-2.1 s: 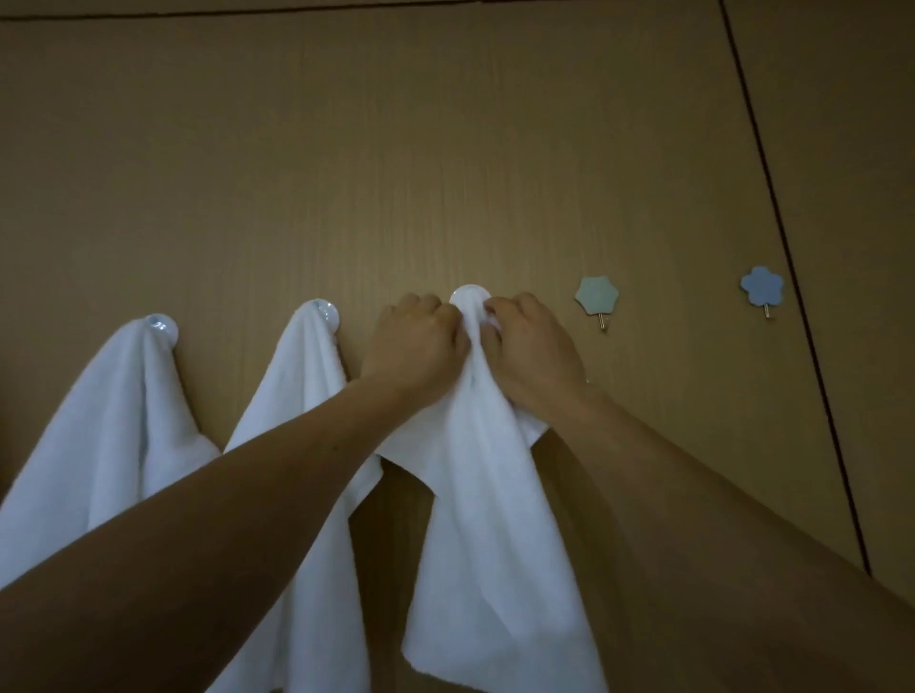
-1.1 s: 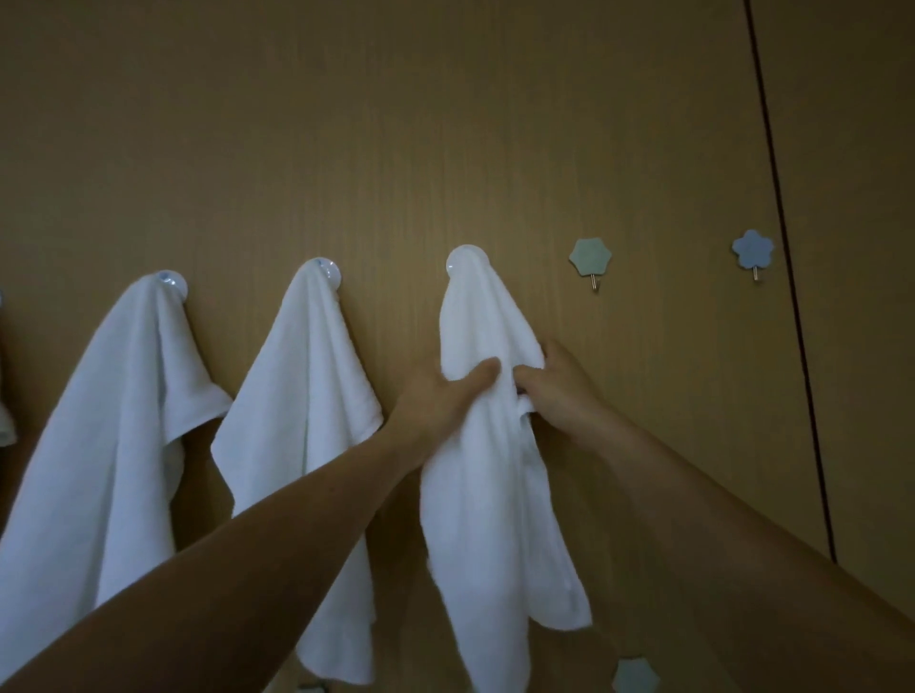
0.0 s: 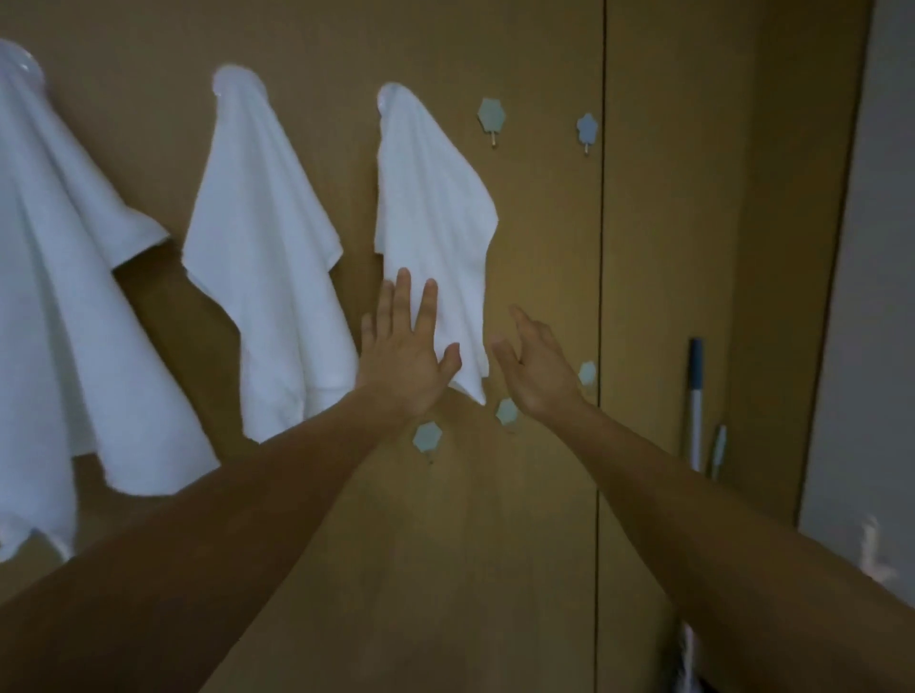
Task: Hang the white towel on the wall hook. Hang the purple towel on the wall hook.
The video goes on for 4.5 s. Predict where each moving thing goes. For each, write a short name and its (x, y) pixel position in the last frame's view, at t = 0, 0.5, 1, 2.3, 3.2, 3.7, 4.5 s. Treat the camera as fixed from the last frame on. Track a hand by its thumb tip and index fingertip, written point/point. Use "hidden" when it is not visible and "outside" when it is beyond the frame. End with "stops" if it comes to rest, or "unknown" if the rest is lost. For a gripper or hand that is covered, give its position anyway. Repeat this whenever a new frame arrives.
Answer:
left hand: (455, 342)/(427, 280) (677, 570)/(642, 477) unknown
right hand: (500, 334)/(515, 306) (760, 614)/(771, 555) unknown

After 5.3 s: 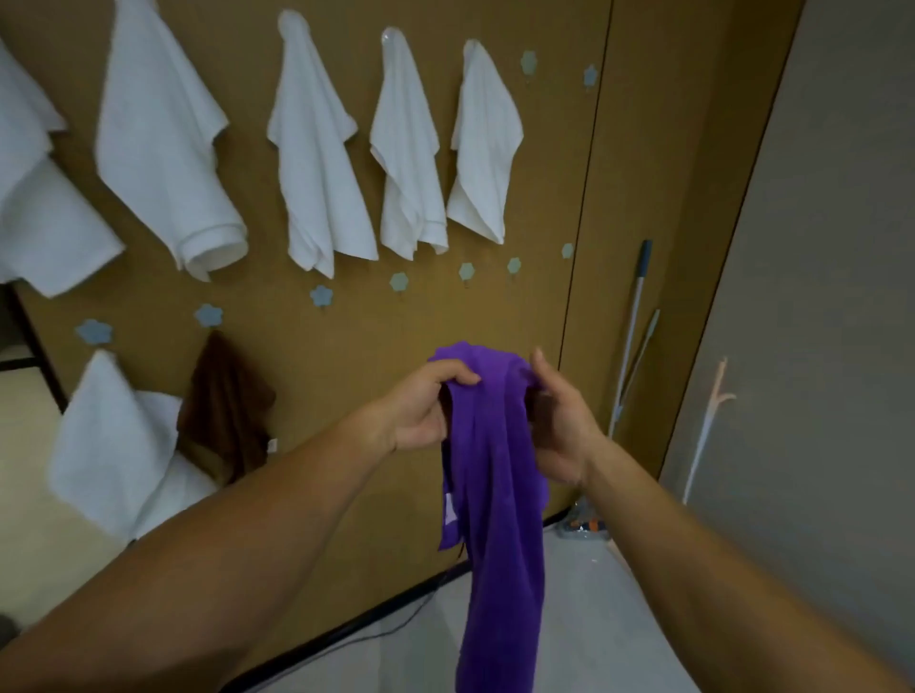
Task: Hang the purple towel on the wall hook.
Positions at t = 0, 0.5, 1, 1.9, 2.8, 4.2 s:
purple towel: (497, 500) (400, 486) (360, 504) (387, 497) (403, 476) (356, 430)
left hand: (482, 394)/(506, 388) (327, 371)/(340, 371) (292, 401)/(295, 406) (277, 394)/(275, 395) (313, 449)/(315, 451) (286, 359)/(310, 351)
right hand: (523, 354)/(479, 380) (473, 369)/(469, 378) (472, 402)/(476, 388) (469, 398)/(471, 423) (479, 394)/(489, 409) (370, 369)/(376, 368)

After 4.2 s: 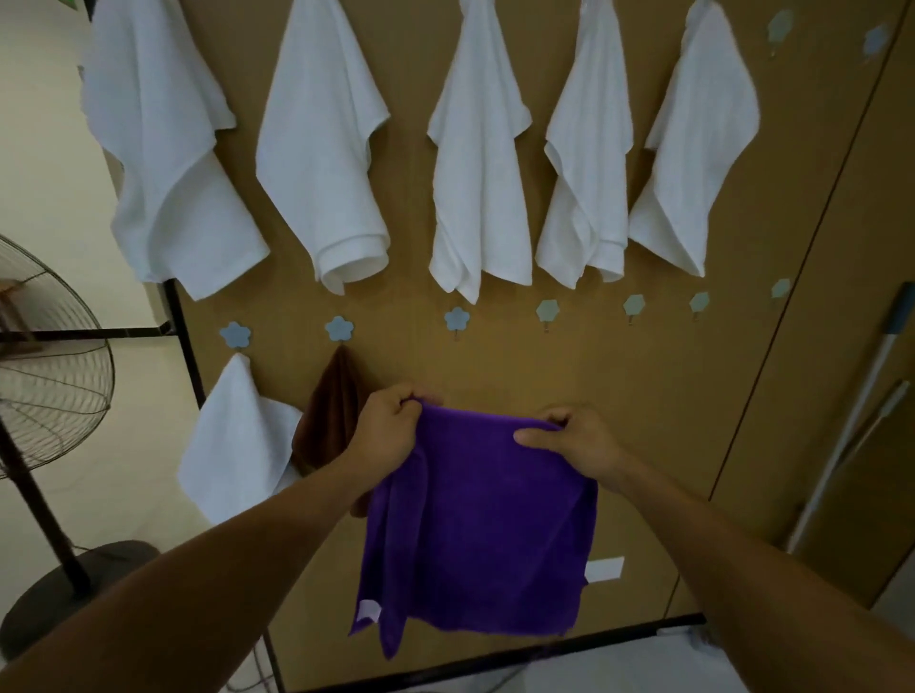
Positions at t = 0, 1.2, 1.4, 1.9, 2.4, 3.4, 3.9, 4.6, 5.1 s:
purple towel: (483, 522) (460, 394) (458, 408) (457, 405) (457, 405) (459, 414) (469, 454) stops
left hand: (410, 406)/(440, 402) (433, 337)/(432, 353) (442, 361)/(444, 369) (447, 376)/(444, 361) (425, 368)/(421, 359) (443, 413)/(438, 398) (463, 417)/(448, 373) outside unknown
right hand: (512, 439)/(519, 435) (476, 335)/(480, 347) (470, 355)/(476, 376) (465, 365)/(469, 359) (463, 399)/(475, 384) (460, 387)/(467, 373) (502, 433)/(527, 400) outside unknown

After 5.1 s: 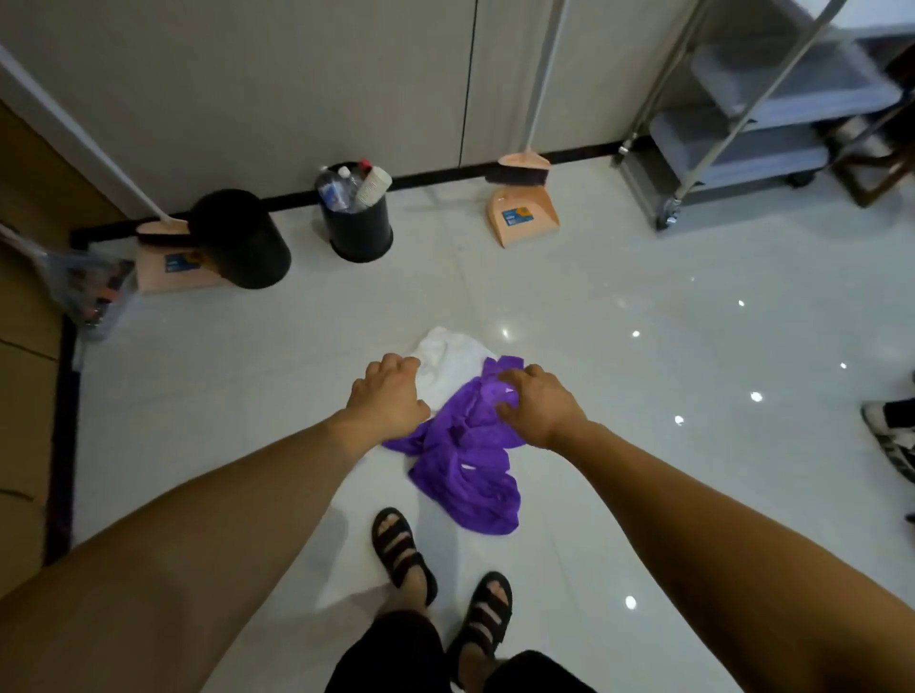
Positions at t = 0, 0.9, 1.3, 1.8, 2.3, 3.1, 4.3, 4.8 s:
purple towel: (472, 493) (467, 482) (463, 458) (395, 270) (213, 16) outside outside hidden
left hand: (423, 407)/(414, 363) (437, 482)/(435, 467) (445, 471)/(442, 467) (379, 278)/(385, 286) outside outside unknown
right hand: (498, 405)/(501, 376) (476, 504)/(478, 498) (480, 433)/(475, 437) (399, 225)/(388, 244) outside outside outside unknown

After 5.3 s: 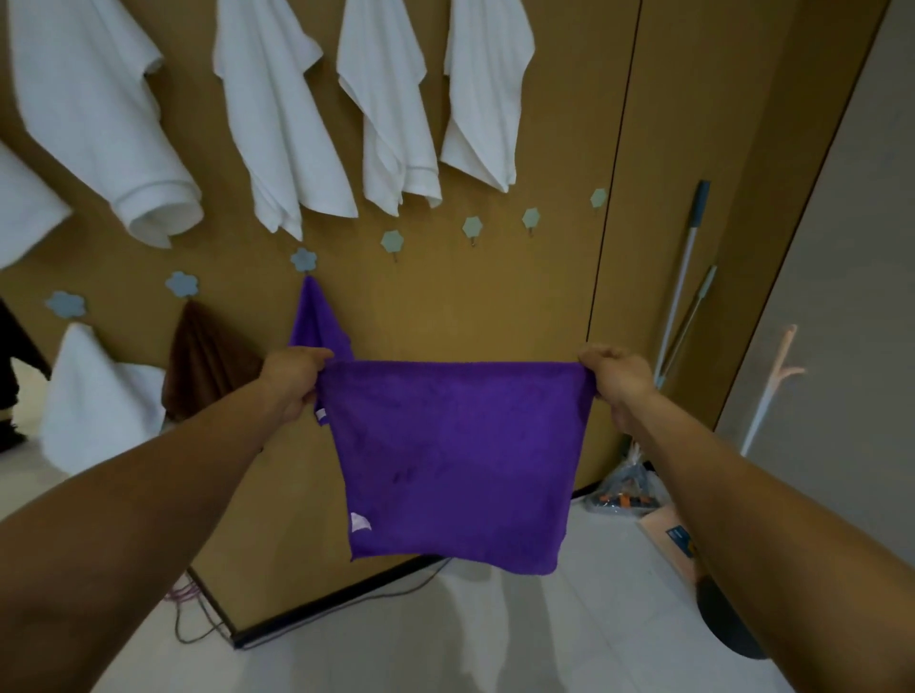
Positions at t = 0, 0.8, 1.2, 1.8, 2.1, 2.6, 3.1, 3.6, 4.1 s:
purple towel: (457, 460) (454, 434) (433, 402) (416, 352) (418, 327) (411, 297) (410, 316) (407, 315) (405, 331)
left hand: (326, 358)/(337, 351) (330, 359)/(319, 373) (333, 328)/(334, 317) (394, 303)/(391, 312) (384, 278)/(389, 281) (374, 252)/(369, 269) (392, 276)/(388, 295) (375, 285)/(367, 282) (387, 352)/(379, 341)
right hand: (580, 353)/(580, 350) (537, 344)/(551, 342) (509, 301)/(495, 297) (435, 292)/(435, 293) (420, 279)/(420, 272) (410, 246)/(418, 261) (408, 269)/(420, 277) (433, 292)/(434, 295) (422, 344)/(421, 329)

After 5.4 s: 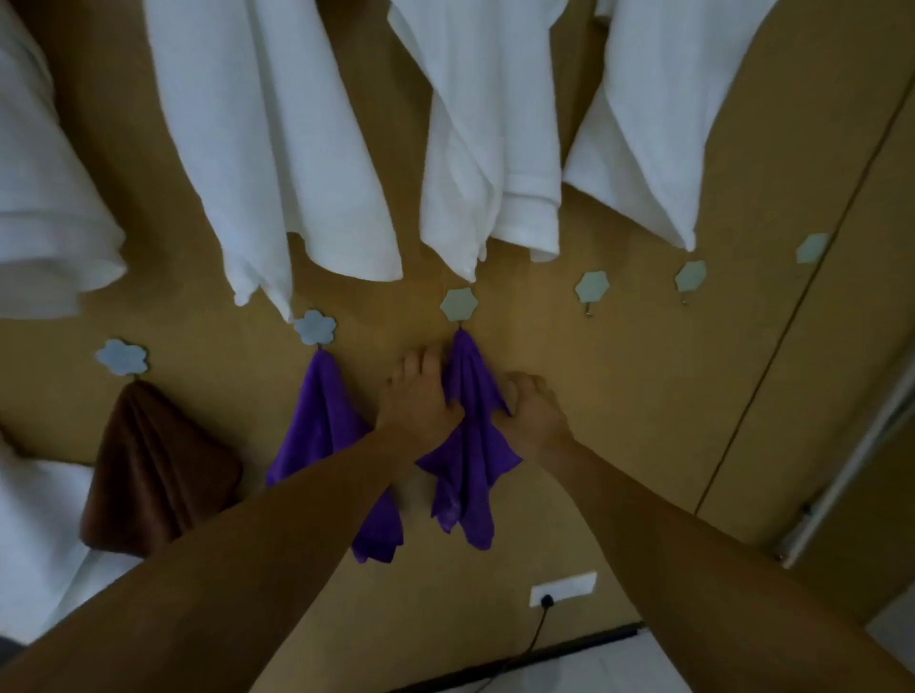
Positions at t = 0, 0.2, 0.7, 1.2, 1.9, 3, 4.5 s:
left hand: (459, 400)/(434, 348) (464, 436)/(465, 365) outside unknown
right hand: (495, 412)/(507, 379) (529, 453)/(549, 407) outside unknown

